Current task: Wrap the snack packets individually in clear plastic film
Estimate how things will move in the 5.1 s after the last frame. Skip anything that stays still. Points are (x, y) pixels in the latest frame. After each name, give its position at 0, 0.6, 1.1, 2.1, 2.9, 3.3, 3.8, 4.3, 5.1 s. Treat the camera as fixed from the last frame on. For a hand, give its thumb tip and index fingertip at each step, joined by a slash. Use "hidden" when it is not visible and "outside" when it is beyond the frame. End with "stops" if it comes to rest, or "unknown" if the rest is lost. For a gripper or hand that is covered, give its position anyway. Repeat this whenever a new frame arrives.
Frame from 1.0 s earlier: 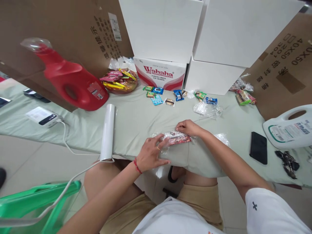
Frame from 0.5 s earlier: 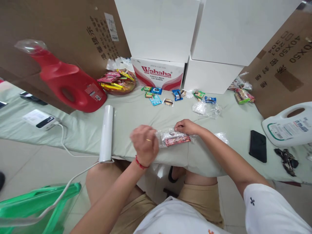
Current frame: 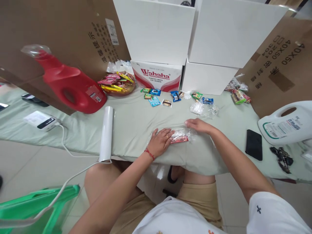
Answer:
red snack packet: (178, 138) (179, 138) (168, 140) (175, 137) (177, 136) (171, 139) (167, 137) (184, 137) (228, 94)
clear plastic film sheet: (180, 135) (182, 136) (169, 137) (176, 135) (178, 133) (171, 139) (166, 136) (182, 143) (226, 95)
left hand: (171, 139)/(175, 132) (171, 139)/(175, 132) (160, 134)/(162, 125) unknown
right hand: (185, 125)/(186, 126) (187, 131)/(192, 133) (169, 142)/(170, 134) (169, 150)/(169, 137) (173, 155)/(170, 141) (172, 142)/(167, 132) (173, 139)/(168, 134) (181, 144)/(178, 131) (230, 96)/(232, 97)

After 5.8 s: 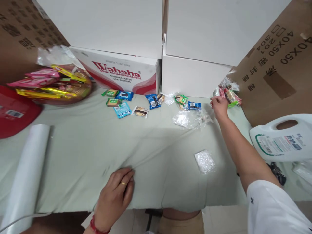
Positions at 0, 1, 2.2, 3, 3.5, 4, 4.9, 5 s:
clear plastic film sheet: (169, 100) (169, 99) (130, 146) (140, 145) (130, 152) (128, 159) (141, 154) (143, 150)
left hand: (131, 179)/(138, 174) (128, 183)/(135, 182) (128, 153)/(130, 149) (128, 155)/(131, 152) (130, 160)/(134, 158) (128, 162)/(133, 161) (111, 156)/(115, 154) (109, 156)/(113, 153)

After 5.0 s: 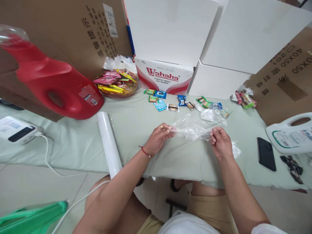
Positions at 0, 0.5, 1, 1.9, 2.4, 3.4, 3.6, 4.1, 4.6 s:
clear plastic film sheet: (193, 129) (186, 132) (191, 134) (183, 126) (180, 132) (176, 136) (175, 138) (182, 144) (188, 143)
left hand: (171, 130)/(169, 130) (160, 119)/(162, 124) (172, 132)/(166, 131) (162, 120)/(156, 121) (181, 137)/(174, 142) (166, 131)/(161, 125) (172, 131)/(169, 135) (158, 127)/(158, 135) (184, 145)/(178, 129)
right hand: (212, 128)/(214, 131) (211, 132)/(214, 134) (218, 134)/(218, 136) (200, 141)/(198, 142) (185, 134)/(186, 136) (182, 131)/(181, 133) (181, 131)/(180, 133) (204, 140)/(205, 143) (199, 137)/(201, 140)

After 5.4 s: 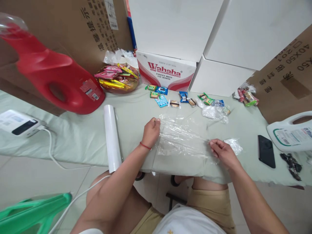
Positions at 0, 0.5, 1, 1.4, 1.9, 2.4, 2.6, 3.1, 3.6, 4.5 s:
clear plastic film sheet: (183, 137) (179, 131) (171, 122) (180, 122) (180, 126) (175, 134) stops
brown and white snack packet: (175, 103) (175, 103) (175, 103) (175, 103) (175, 103) (175, 103) (175, 103) (175, 103) (175, 103) (184, 113)
brown and white snack packet: (192, 102) (192, 102) (192, 102) (192, 102) (192, 102) (192, 102) (192, 102) (192, 102) (192, 102) (185, 110)
left hand: (159, 119)/(157, 126) (156, 118)/(155, 120) unknown
right hand: (210, 142)/(210, 146) (195, 114)/(198, 116) (185, 114)/(184, 115) (182, 138)/(179, 139) (207, 128)/(205, 132) (202, 149)/(203, 152) (199, 145)/(199, 145) (199, 131)/(201, 134) (191, 104)/(195, 102) (182, 117)/(183, 110)

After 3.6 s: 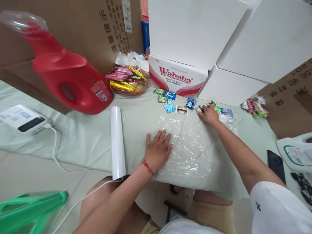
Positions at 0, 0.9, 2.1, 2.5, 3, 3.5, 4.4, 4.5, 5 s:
clear plastic film sheet: (185, 147) (185, 147) (185, 147) (185, 147) (185, 147) (181, 147) (183, 136) (181, 135) (187, 137)
brown and white snack packet: (182, 110) (193, 121) hidden hidden hidden hidden hidden hidden hidden
brown and white snack packet: (200, 109) (195, 119) (181, 142) (181, 142) hidden hidden hidden hidden hidden
green snack packet: (217, 109) (217, 109) (215, 112) (214, 116) (182, 142) (183, 142) (183, 142) (183, 142) (185, 139)
left hand: (171, 144)/(172, 134) (170, 143)/(171, 134) (169, 142)/(171, 133) (165, 140)/(165, 131) (164, 141)/(165, 132) (161, 181)/(165, 170) (167, 145)/(163, 138) (158, 134)/(157, 138) (179, 141)/(183, 138)
right hand: (199, 112)/(203, 109) (191, 125)/(192, 118) (210, 106)/(215, 107) (208, 120)/(206, 107) (183, 149)/(178, 131) (202, 169)/(199, 169) (198, 133)/(198, 135) (197, 134)/(198, 135) (200, 140)/(200, 141)

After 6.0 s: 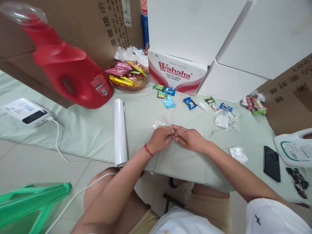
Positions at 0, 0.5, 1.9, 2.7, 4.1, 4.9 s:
clear plastic film sheet: (165, 126) (166, 134) (175, 134) (169, 134) (179, 131) (175, 131)
left hand: (173, 135)/(176, 139) (156, 114)/(153, 105) (162, 131)/(159, 140) (162, 135)/(160, 137) (176, 136)/(178, 140) (171, 125)/(174, 124)
right hand: (176, 139)/(174, 139) (179, 142)/(169, 141) (186, 146)/(179, 144) (173, 139)/(168, 134) (179, 122)/(181, 125) (177, 141)/(171, 130)

